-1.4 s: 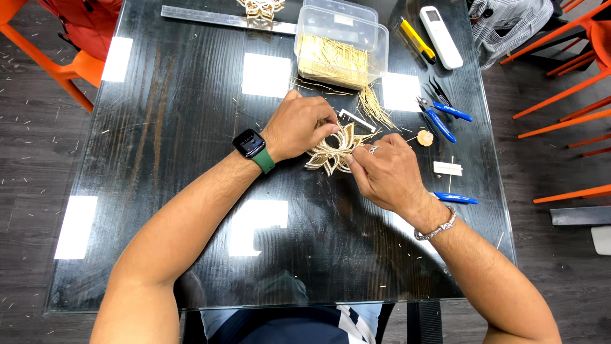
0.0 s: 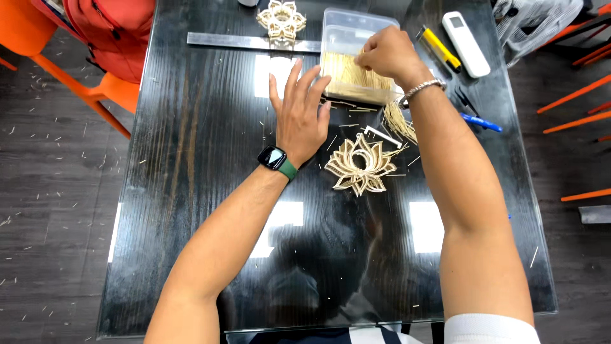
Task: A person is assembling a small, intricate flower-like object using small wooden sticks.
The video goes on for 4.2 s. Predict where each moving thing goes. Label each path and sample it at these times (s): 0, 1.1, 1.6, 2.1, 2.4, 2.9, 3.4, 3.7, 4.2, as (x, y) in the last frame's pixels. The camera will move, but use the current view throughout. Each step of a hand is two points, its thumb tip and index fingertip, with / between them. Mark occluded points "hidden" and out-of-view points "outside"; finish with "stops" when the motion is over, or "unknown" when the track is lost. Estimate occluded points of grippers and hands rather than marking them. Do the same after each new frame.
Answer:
small bunch of thin wooden sticks: hidden (396, 56) (406, 137) (405, 165) (409, 163) (406, 164) (409, 152) (382, 113) (369, 124)
single thin wooden stick: hidden hidden hidden hidden hidden (405, 177) (425, 155) (402, 176) (395, 176)
left hand: (326, 101)/(329, 79) (331, 102)/(331, 87) (397, 145)/(398, 143) (396, 171)/(394, 172) (395, 176)/(394, 183) (391, 172)/(392, 178) (396, 155)/(392, 159) (370, 120)/(367, 125) (360, 127)/(360, 128)
right hand: (360, 59)/(370, 65) (400, 29)/(394, 40) (407, 112)/(405, 120) (417, 157)/(409, 158) (432, 150)/(415, 146) (432, 150)/(424, 164) (451, 150)/(443, 153) (416, 164)/(422, 167) (411, 166)/(404, 171)

